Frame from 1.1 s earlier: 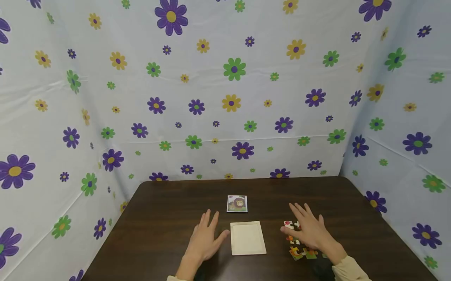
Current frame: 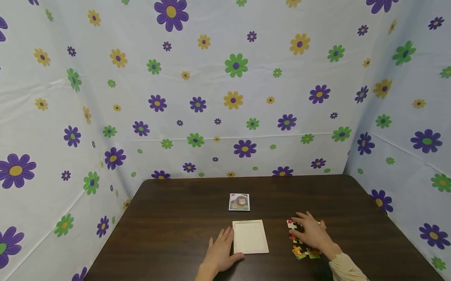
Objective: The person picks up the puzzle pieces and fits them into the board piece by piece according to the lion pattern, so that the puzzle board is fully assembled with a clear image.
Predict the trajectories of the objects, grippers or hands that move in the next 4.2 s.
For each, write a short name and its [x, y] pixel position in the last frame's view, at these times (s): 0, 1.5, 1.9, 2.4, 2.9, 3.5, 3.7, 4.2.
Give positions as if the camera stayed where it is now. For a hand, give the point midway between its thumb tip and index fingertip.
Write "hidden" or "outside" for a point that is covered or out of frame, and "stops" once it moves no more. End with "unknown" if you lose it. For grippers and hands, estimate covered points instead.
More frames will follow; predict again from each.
white puzzle piece with pink mark: [292, 224] [292, 222] [288, 218] [268, 223] [253, 227] [240, 226] stops
right hand: [290, 228] [294, 222] [291, 217] [270, 222] [254, 228] [241, 228] stops

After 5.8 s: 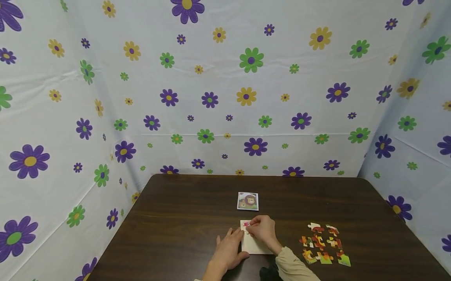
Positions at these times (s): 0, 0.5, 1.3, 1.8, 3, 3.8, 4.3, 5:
white puzzle piece with red-brown mane: [316, 227] [316, 227] [316, 227] hidden [315, 228] [311, 223] [299, 219] [275, 221]
right hand: [249, 230] [248, 231] [283, 222] [304, 216] [318, 229] [316, 225] [302, 219] [278, 221]

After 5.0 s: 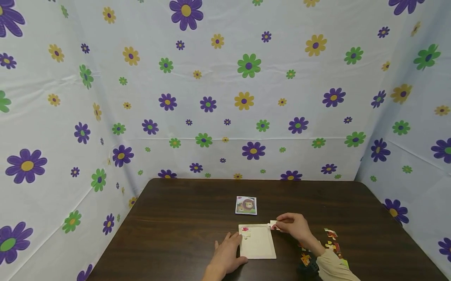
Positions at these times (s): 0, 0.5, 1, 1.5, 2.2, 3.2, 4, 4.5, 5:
white puzzle piece with red-brown mane: [273, 225] [261, 231] [255, 232] stops
right hand: [277, 224] [263, 229] [257, 232] [256, 232] [256, 231] [256, 230] [253, 230] [252, 229] [252, 235]

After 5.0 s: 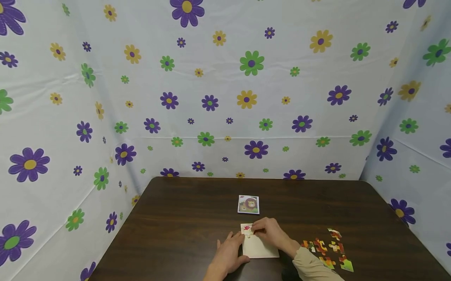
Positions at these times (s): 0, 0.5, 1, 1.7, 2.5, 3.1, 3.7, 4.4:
right hand: [254, 235] [255, 231] [259, 232] [263, 219] [311, 219] [335, 228] [333, 233] [330, 227]

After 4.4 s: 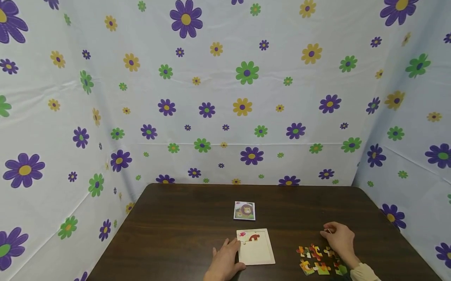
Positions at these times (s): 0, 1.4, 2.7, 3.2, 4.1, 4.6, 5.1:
white corner puzzle piece with brown and green: [328, 232] [284, 223] [266, 235] [263, 235] stops
right hand: [325, 232] [286, 224] [265, 235] stops

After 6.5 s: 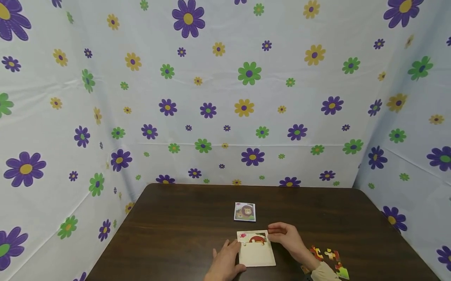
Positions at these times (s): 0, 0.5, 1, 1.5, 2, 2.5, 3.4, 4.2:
orange puzzle piece with green edge: [304, 252] [304, 252] [304, 252] [302, 250] [293, 240] [288, 229] [270, 232] [256, 244]
right hand: [269, 234] [291, 235] [300, 246] [304, 254] [294, 244] [291, 230] [272, 231] [252, 241]

